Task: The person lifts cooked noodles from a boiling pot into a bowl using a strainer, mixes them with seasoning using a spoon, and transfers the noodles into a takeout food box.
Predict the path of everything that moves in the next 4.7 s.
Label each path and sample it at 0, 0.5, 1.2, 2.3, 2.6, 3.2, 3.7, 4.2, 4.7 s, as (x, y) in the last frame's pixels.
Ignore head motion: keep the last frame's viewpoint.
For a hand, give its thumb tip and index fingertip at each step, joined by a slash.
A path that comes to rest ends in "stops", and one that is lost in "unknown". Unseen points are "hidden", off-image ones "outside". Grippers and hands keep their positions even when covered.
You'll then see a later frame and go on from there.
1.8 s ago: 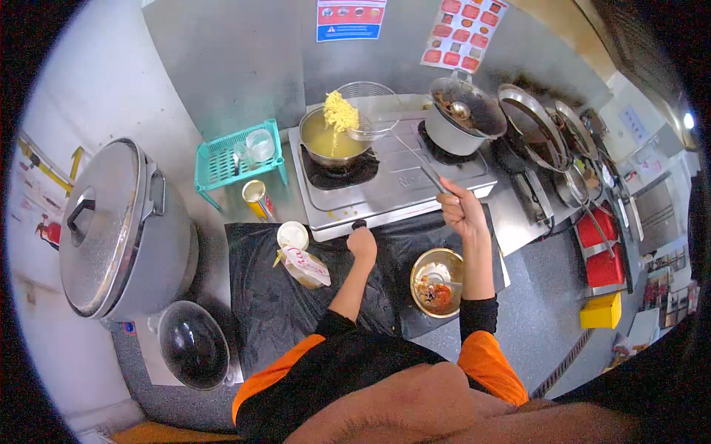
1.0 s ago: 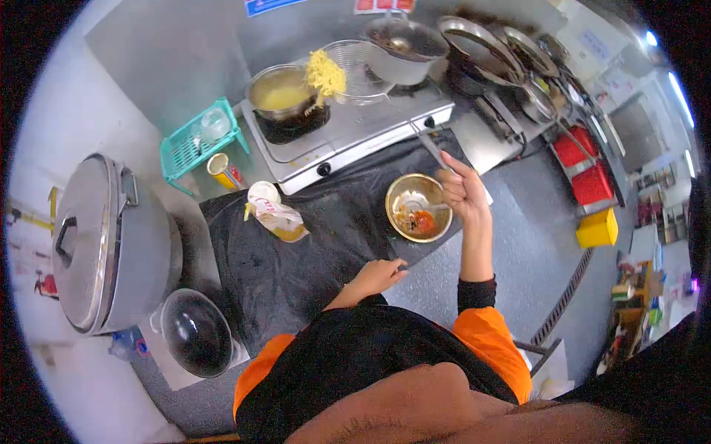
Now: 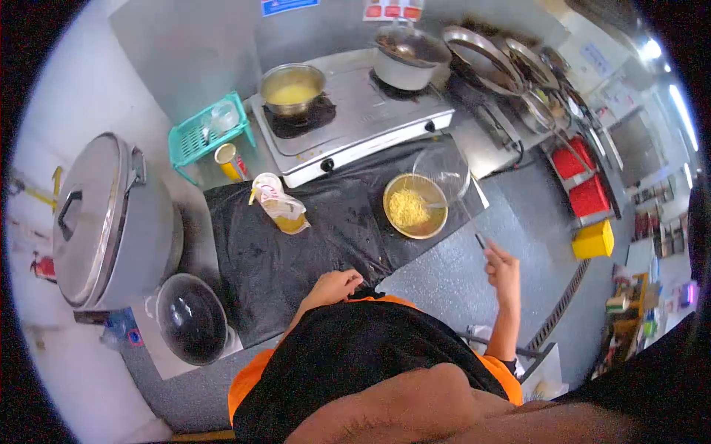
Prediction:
wire mesh strainer: (441, 175) (349, 44) (292, 89) (296, 86) (295, 86) (282, 87) (288, 90) (298, 95) (291, 90)
left hand: (360, 280)/(358, 281) (337, 269)/(337, 271) (351, 263)/(350, 265) (338, 263)/(338, 266) (341, 254)/(341, 257) (340, 246)/(341, 249) (338, 246)/(340, 250) (334, 249)/(335, 251) (336, 251)/(338, 253)
right hand: (489, 252)/(489, 242) (435, 119)/(434, 127) (351, 103)/(352, 112) (337, 70)/(346, 77) (327, 66)/(333, 69) (264, 76)/(263, 71) (266, 79)/(260, 74) (275, 91)/(266, 90) (309, 80)/(309, 76)

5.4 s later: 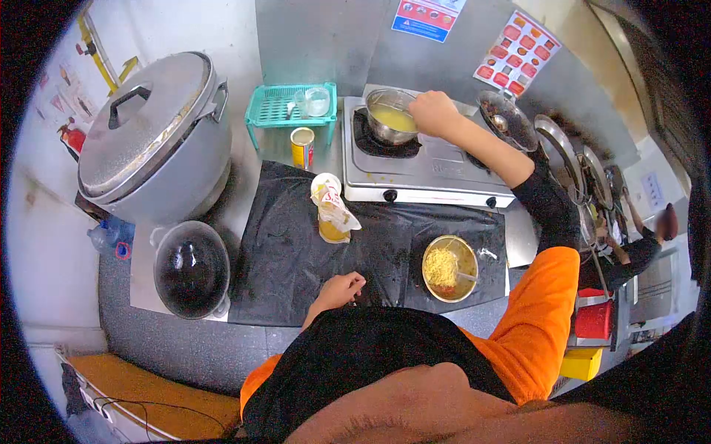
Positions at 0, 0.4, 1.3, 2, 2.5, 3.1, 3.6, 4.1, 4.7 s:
metal spoon: (467, 276) (467, 276) (470, 275) (484, 267) (472, 283) (474, 273) (464, 274) (474, 265) (462, 269)
left hand: (363, 281)/(362, 283) (364, 282)/(362, 283) (390, 297)/(386, 296) (431, 291)/(429, 291) (430, 289)/(429, 288) (428, 285)/(426, 285) (429, 280)/(426, 280) (427, 272)/(426, 272) (428, 270)/(425, 270)
right hand: (422, 119)/(422, 116) (444, 119)/(446, 119) (479, 275)/(481, 273) (492, 265)/(493, 264) (480, 285)/(478, 281) (483, 273)/(482, 272) (476, 273)/(475, 274) (478, 267)/(478, 266) (470, 269)/(471, 270)

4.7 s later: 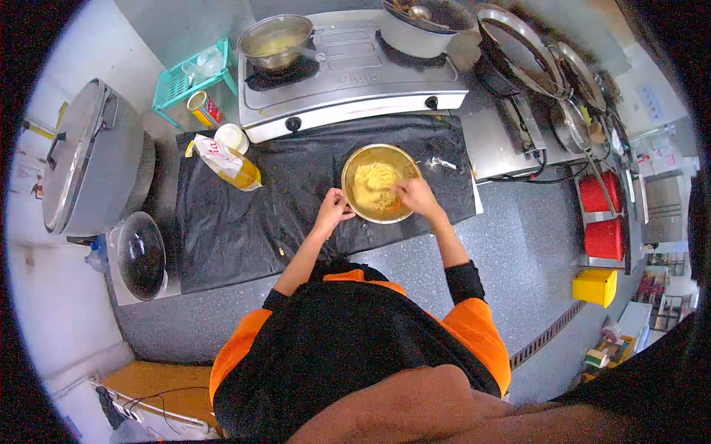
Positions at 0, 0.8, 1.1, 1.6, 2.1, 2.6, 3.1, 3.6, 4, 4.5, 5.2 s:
metal spoon: (390, 188) (388, 172) (410, 162) (409, 164) (413, 157) (394, 196) (412, 192) (402, 170) (412, 171) (415, 194) (417, 202)
cooked yellow noodles: (377, 183) (376, 181) (390, 183) (386, 179) (384, 179) (382, 180) (381, 184) (383, 193) (382, 192) (384, 193) (388, 197)
right hand: (400, 185)/(404, 187) (399, 174)/(401, 175) (414, 165)/(417, 165) (421, 164)/(423, 166) (434, 158)/(428, 157) (413, 197)/(409, 199) (417, 189)/(420, 191) (420, 173)/(424, 174) (425, 171)/(432, 173) (418, 199)/(416, 199) (425, 200)/(431, 202)

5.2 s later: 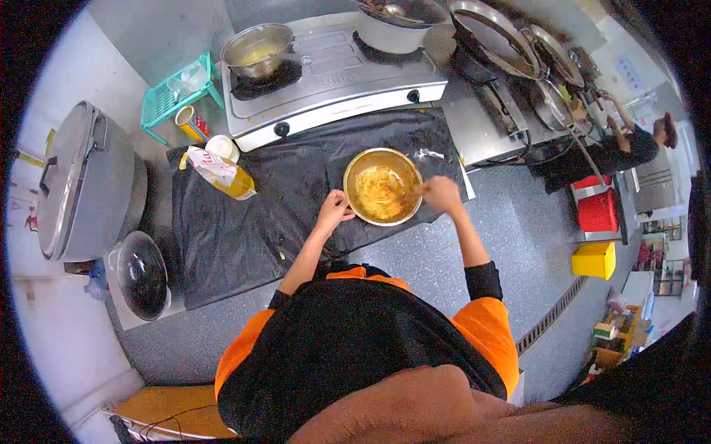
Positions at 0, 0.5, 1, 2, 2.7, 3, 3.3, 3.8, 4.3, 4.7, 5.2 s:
metal spoon: (410, 192) (403, 189) (385, 204) (414, 188) (395, 186) (407, 171) (396, 198) (391, 185) (391, 171) (413, 166) (414, 195)
cooked yellow noodles: (381, 191) (379, 190) (378, 186) (381, 191) (375, 179) (375, 186) (380, 197) (376, 185) (379, 178) (392, 178) (386, 178)
left hand: (348, 196)/(346, 198) (349, 197)/(347, 197) (348, 196)/(346, 197) (349, 195)/(348, 196) (348, 194)/(347, 193) (348, 192)/(347, 192) (347, 193)/(346, 191) (348, 192)/(348, 192) (350, 193)/(349, 193) (352, 192)/(350, 192) (351, 189)/(347, 181)
right hand: (418, 189)/(423, 190) (426, 195)/(419, 190) (397, 207)/(401, 211) (421, 183)/(425, 188) (405, 183)/(407, 185) (418, 170)/(419, 173) (411, 194)/(413, 195) (401, 184)/(405, 187) (402, 172)/(402, 171) (422, 173)/(425, 174) (428, 199)/(430, 204)

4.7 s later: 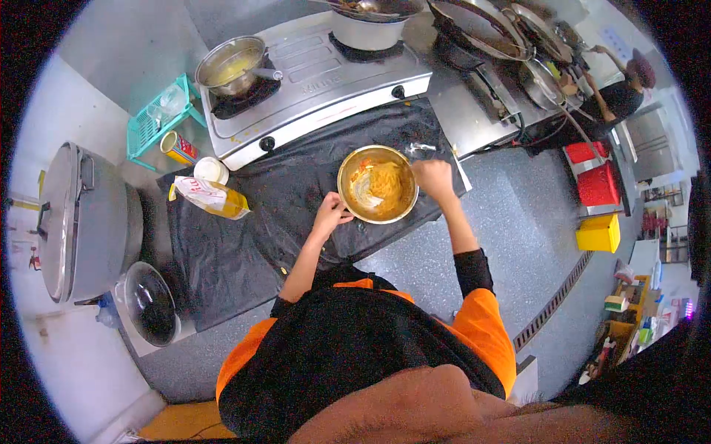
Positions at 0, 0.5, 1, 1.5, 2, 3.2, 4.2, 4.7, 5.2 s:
metal mixing bowl: (378, 184) (377, 183) (386, 180) (526, 199) (592, 232) (591, 375) outside outside outside
metal spoon: (404, 166) (409, 196) (414, 190) (541, 215) (592, 254) (584, 385) outside outside outside
cooked yellow noodles: (384, 182) (379, 182) (387, 177) (527, 197) (590, 233) (590, 376) outside outside outside
left hand: (346, 200)/(343, 201) (344, 197)/(339, 190) (351, 192)/(349, 184) (501, 202)/(499, 194) (589, 220)/(590, 215) (598, 362)/(597, 361) (550, 441)/(549, 440) outside outside
right hand: (415, 173)/(418, 174) (423, 199)/(426, 203) (427, 198)/(427, 197) (550, 223)/(546, 220) (604, 270)/(599, 270) (586, 385)/(580, 389) outside outside outside

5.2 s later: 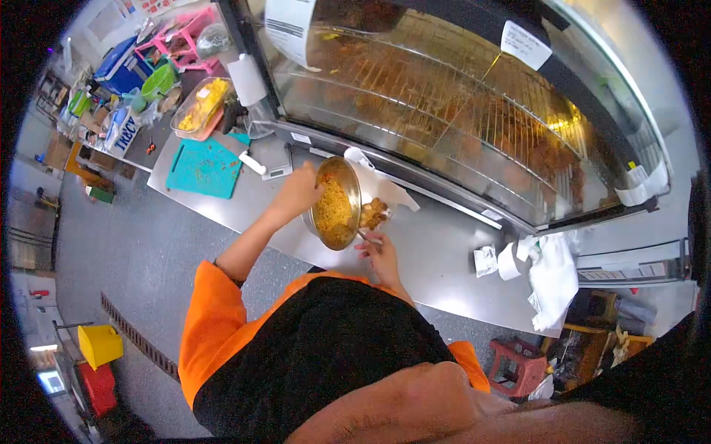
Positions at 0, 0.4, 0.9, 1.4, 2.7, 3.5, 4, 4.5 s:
metal mixing bowl: (334, 203) (339, 194) (334, 188) (328, 178) (326, 187) (325, 185) (322, 183) (322, 189)
metal spoon: (360, 234) (374, 220) (351, 212) (364, 202) (342, 184) (346, 206) (354, 207) (354, 219)
cooked yellow noodles: (332, 208) (345, 201) (338, 194) (340, 186) (339, 180) (349, 187) (359, 188) (359, 188)
left hand: (318, 186)/(308, 177) (329, 172)/(320, 160) (329, 161)/(318, 153) (320, 152)/(309, 141) (318, 158)/(307, 149) (318, 157)/(306, 150) (312, 155)/(300, 152) (310, 161)/(297, 154)
right hand: (368, 241)/(367, 236) (394, 234)/(389, 224) (363, 225)/(360, 219) (375, 219)/(373, 211) (356, 195)/(355, 192) (355, 219)/(357, 216) (357, 222)/(360, 219) (362, 225)/(364, 221)

